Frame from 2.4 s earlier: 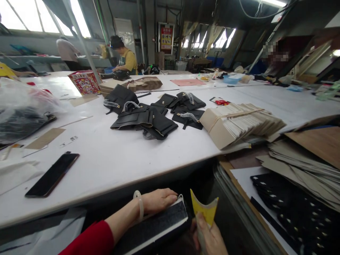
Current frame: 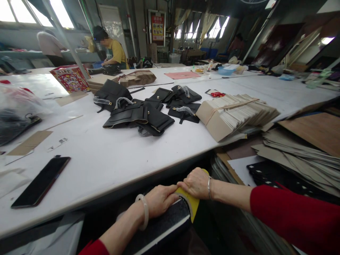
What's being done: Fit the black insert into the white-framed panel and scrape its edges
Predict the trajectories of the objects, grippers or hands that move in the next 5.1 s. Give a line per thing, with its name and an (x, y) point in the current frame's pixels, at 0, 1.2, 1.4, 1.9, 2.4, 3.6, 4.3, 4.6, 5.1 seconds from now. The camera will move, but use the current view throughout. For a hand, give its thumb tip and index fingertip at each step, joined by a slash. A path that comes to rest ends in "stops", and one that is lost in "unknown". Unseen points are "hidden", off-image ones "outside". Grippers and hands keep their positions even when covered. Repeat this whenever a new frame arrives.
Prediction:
yellow curved scraper: (192, 199) (200, 212) (202, 193) (188, 185) (179, 183) (159, 201) (109, 224) (110, 222) (113, 221)
black bag with white-framed panel: (159, 228) (155, 224) (154, 224) (159, 222) (150, 226) (135, 250) (126, 244) (127, 241) (121, 246)
left hand: (179, 195)/(180, 200) (176, 194)/(181, 191) (176, 194)/(182, 191) (176, 193)/(185, 192) (164, 191)/(169, 187) outside/(112, 243) (96, 250)/(85, 236) (99, 250)/(99, 231) (94, 253)/(105, 236)
right hand: (178, 183)/(189, 187) (192, 189)/(202, 210) (199, 180)/(192, 195) (180, 189)/(179, 190) (174, 190)/(176, 194) (154, 204)/(160, 193) (85, 239)/(104, 219) (82, 244)/(102, 221) (85, 244)/(105, 222)

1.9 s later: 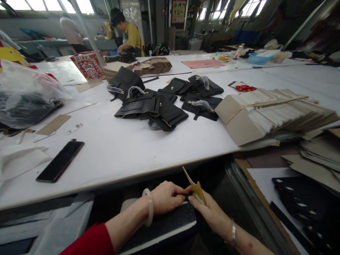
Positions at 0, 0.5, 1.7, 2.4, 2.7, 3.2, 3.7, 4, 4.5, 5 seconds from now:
yellow curved scraper: (198, 191) (188, 187) (163, 201) (113, 215) (113, 213) (116, 212) (119, 215) (123, 218) (127, 231) (135, 207)
black bag with white-framed panel: (162, 225) (152, 228) (134, 250) (126, 240) (128, 237) (121, 242) (123, 246) (126, 246) (126, 253) (135, 237)
left hand: (183, 198)/(193, 198) (170, 194)/(176, 190) (93, 246)/(114, 234) (99, 237)/(91, 219) (101, 238)/(103, 218) (96, 241)/(108, 225) (96, 243)/(109, 228) (97, 243)/(109, 224) (88, 243)/(109, 224) (101, 240)/(113, 218)
right hand: (189, 195)/(187, 193) (182, 195)/(182, 197) (158, 204)/(165, 193) (90, 224)/(108, 208) (87, 228)/(107, 210) (90, 228)/(110, 211) (93, 226)/(114, 211) (97, 222)/(117, 212) (105, 222)/(126, 219) (118, 199)/(136, 204)

